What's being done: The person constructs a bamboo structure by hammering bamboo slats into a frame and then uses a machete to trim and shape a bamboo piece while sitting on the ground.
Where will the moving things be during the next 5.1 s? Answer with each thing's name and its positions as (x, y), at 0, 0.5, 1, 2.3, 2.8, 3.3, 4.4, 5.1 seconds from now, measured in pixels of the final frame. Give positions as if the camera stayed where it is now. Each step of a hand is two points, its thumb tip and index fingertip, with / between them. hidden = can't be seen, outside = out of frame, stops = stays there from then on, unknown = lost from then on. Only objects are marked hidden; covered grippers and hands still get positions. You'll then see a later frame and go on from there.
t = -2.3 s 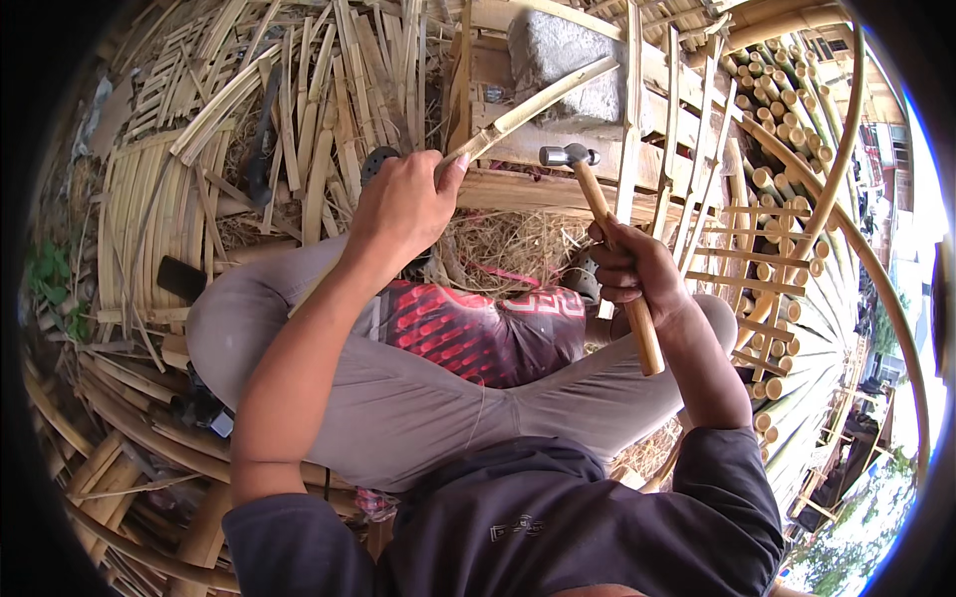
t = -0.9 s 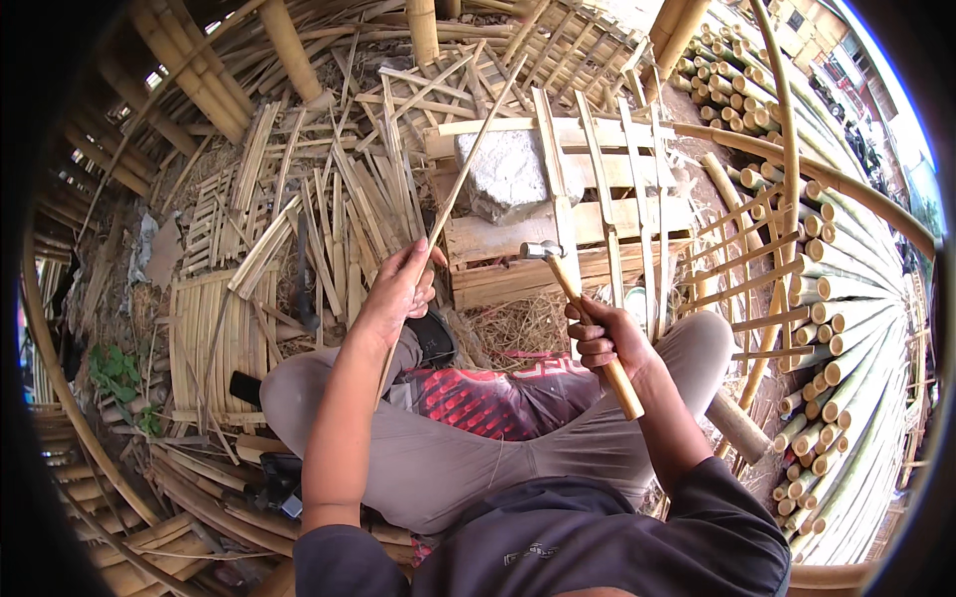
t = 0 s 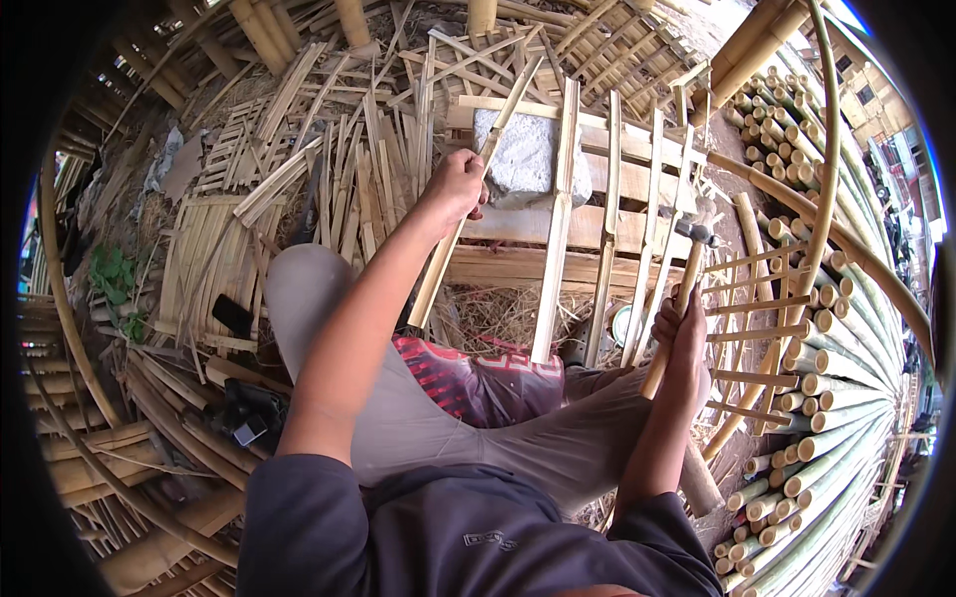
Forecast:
wooden-handled hammer: (684, 298) (673, 308) (667, 306) (665, 312) (665, 311) (663, 310) (662, 312) (645, 204)
single bamboo slat: (480, 167) (497, 183) (492, 191) (496, 199) (507, 202) (506, 202) (520, 202) (525, 202)
left hand: (484, 157)/(484, 176) (497, 186)/(503, 199) (493, 189)/(499, 202) (500, 194)/(506, 205) (508, 197)/(525, 206) (507, 196)/(525, 203) (519, 201)/(539, 211) (526, 201)/(542, 219)
right hand: (697, 286)/(676, 293) (692, 293)/(665, 303) (685, 292)/(660, 303) (685, 290)/(657, 303) (685, 291)/(656, 302) (684, 292)/(655, 301) (682, 292)/(652, 301) (640, 205)/(640, 214)

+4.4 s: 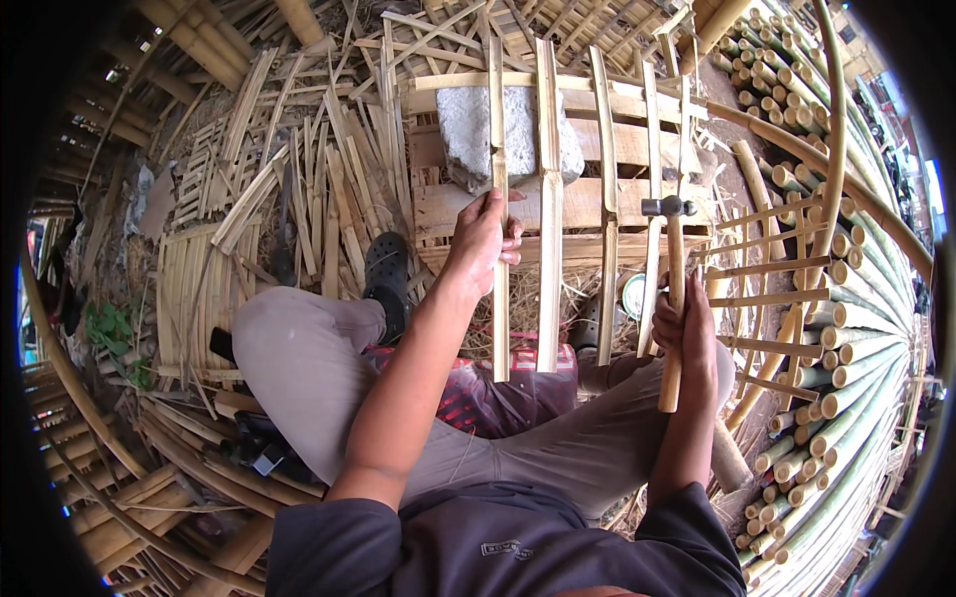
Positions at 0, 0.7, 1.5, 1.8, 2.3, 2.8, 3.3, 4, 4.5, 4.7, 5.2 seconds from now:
wooden-handled hammer: (675, 296) (646, 177) (554, 91) (554, 90) (552, 90) (553, 71) (584, 65) (579, 53) (573, 101) (571, 79) (561, 89)
left hand: (498, 190)/(522, 198) (507, 188)/(528, 205) (508, 191)/(528, 210) (504, 191)/(522, 212) (504, 192)/(522, 214) (507, 197)/(522, 220) (507, 198)/(525, 224) (509, 202)/(524, 229) stops
right hand: (696, 272)/(663, 284) (640, 179)/(641, 189) (553, 99)/(563, 100) (552, 96)/(561, 99) (553, 94)/(563, 98) (551, 76)/(561, 84) (574, 72)/(582, 89) (572, 68)/(583, 78) (580, 101)/(591, 94) (581, 88)/(588, 80) (582, 98)/(585, 87)

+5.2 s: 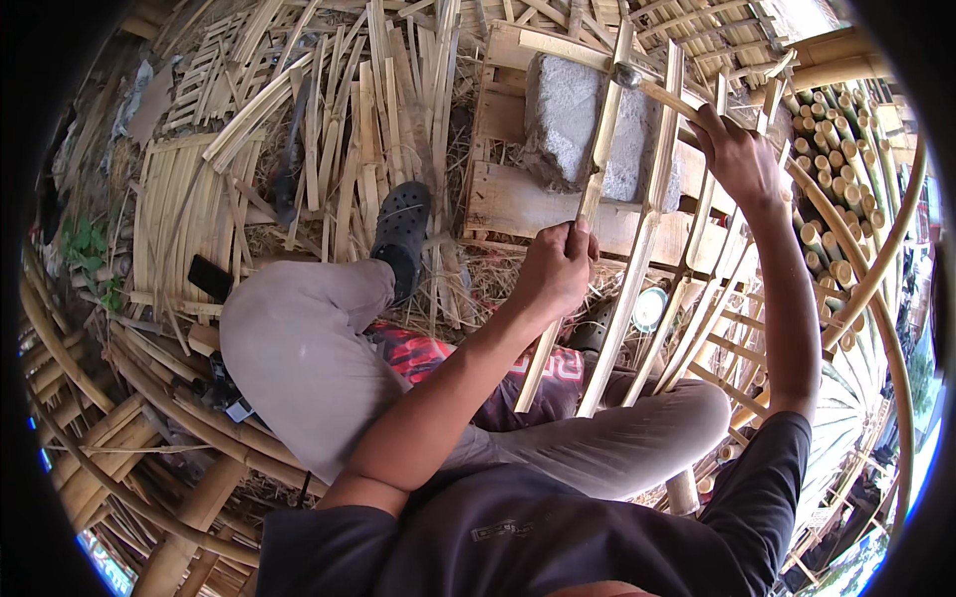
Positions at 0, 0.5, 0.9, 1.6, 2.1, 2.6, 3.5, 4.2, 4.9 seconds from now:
wooden-handled hammer: (684, 110) (715, 133) (685, 109) (689, 121) (719, 110) (698, 129) (792, 310) (771, 318) (780, 327)
single bamboo slat: (589, 203) (594, 207) (592, 204) (597, 207) (600, 206) (604, 205) (583, 196) (600, 240) (600, 240)
left hand: (588, 222)/(590, 258) (589, 224)/(590, 263) (590, 226)/(586, 267) (592, 225)/(590, 266) (598, 224)/(598, 265) (601, 225)/(603, 262) (575, 205)/(576, 232) (474, 159)/(442, 162) (535, 231)/(540, 131)
right hand: (702, 131)/(712, 123) (712, 137)/(721, 127) (700, 126)/(709, 129) (692, 118)/(694, 137) (701, 120)/(698, 134) (695, 130)/(698, 149) (806, 300)/(792, 308) (797, 303)/(787, 319) (798, 310)/(793, 327)

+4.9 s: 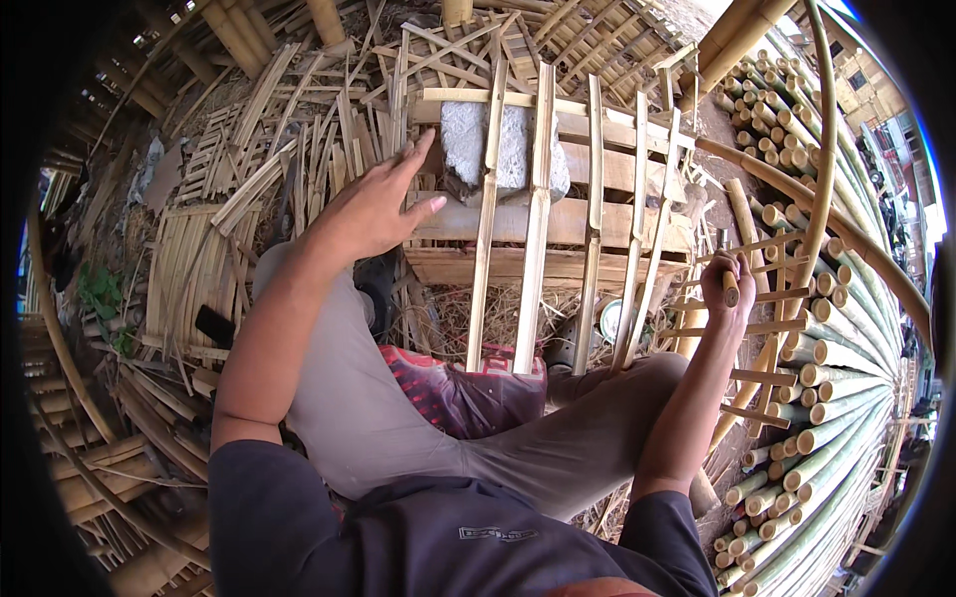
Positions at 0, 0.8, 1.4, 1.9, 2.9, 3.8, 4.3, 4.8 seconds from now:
wooden-handled hammer: (727, 272) (726, 267) (725, 267) (727, 268) (725, 266) (727, 272) (728, 276) (727, 234)
left hand: (431, 209)/(422, 142) (395, 263)/(388, 228) (398, 267)/(396, 232) (421, 260)/(422, 224) (468, 304)/(495, 269) (460, 308)/(483, 272) (463, 308)/(481, 273) (432, 85)/(423, 69)

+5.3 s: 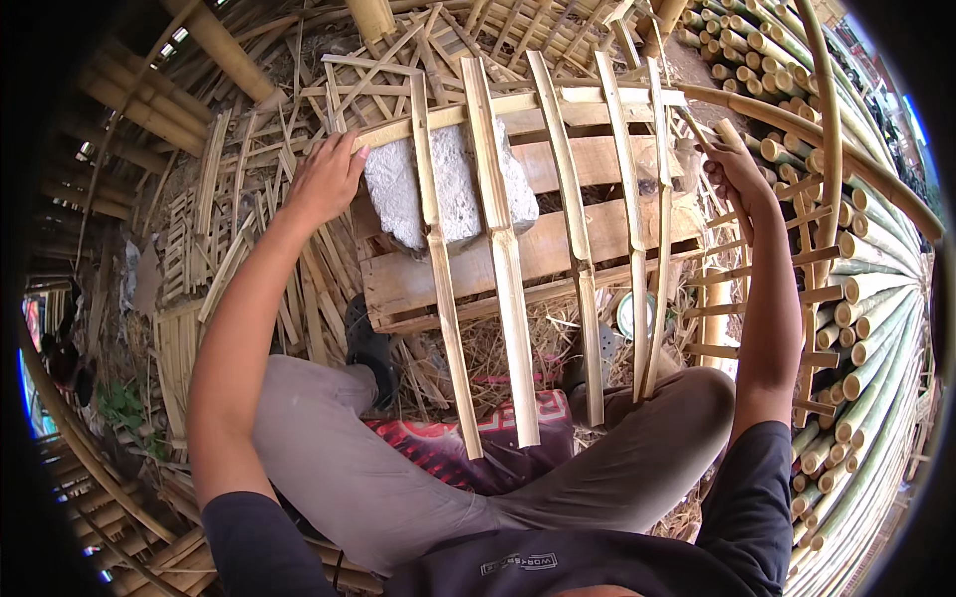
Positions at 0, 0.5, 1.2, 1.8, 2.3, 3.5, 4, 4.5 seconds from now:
wooden-handled hammer: (721, 172) (730, 192) (746, 288) (722, 287) (705, 290) (565, 388) (499, 463) (510, 460)
single bamboo slat: (439, 261) (436, 245) (410, 254) (367, 278) (378, 260) (376, 292) (382, 272) (384, 278)
bamboo slat frame: (575, 216) (573, 212) (580, 220) (511, 250) (519, 252) (519, 248) (528, 243) (520, 264)
left hand: (364, 146)/(354, 129) (367, 107)/(361, 121) (375, 96)/(374, 100) (313, 122)/(314, 133) (320, 128)/(321, 137) (333, 144)/(323, 141) (335, 142)/(324, 140) (331, 151)/(321, 147)
right hand: (708, 148)/(699, 150) (717, 164)/(710, 167) (740, 250)/(733, 251) (723, 255)/(719, 250) (697, 257)/(692, 256) (561, 404)/(566, 394) (505, 465)/(501, 440) (708, 186)/(701, 171)

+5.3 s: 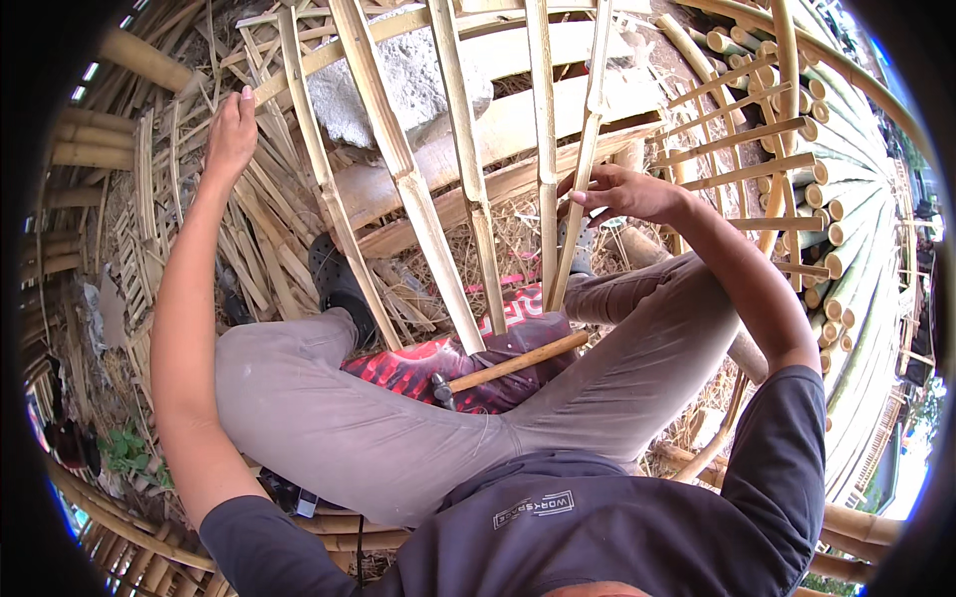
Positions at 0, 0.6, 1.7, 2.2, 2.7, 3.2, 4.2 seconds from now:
single bamboo slat: (327, 187) (363, 181) (450, 142) (449, 138) (451, 139) stops
bamboo slat frame: (469, 157) (529, 129) (584, 94) (577, 89) (585, 96) (584, 100) (576, 94)
left hand: (247, 88)/(244, 104) (259, 52)/(251, 82) (343, 23)/(316, 42) (365, 21)/outside (362, 32)/(346, 11) (359, 35)/(351, 26) (353, 36)/(354, 22)
right hand: (574, 193)/(565, 198) (641, 112)/(626, 116) (663, 93)/(651, 96) (658, 91)/(652, 100) (662, 87)/(653, 95) (662, 88)/(655, 99) (749, 96)/(754, 85)

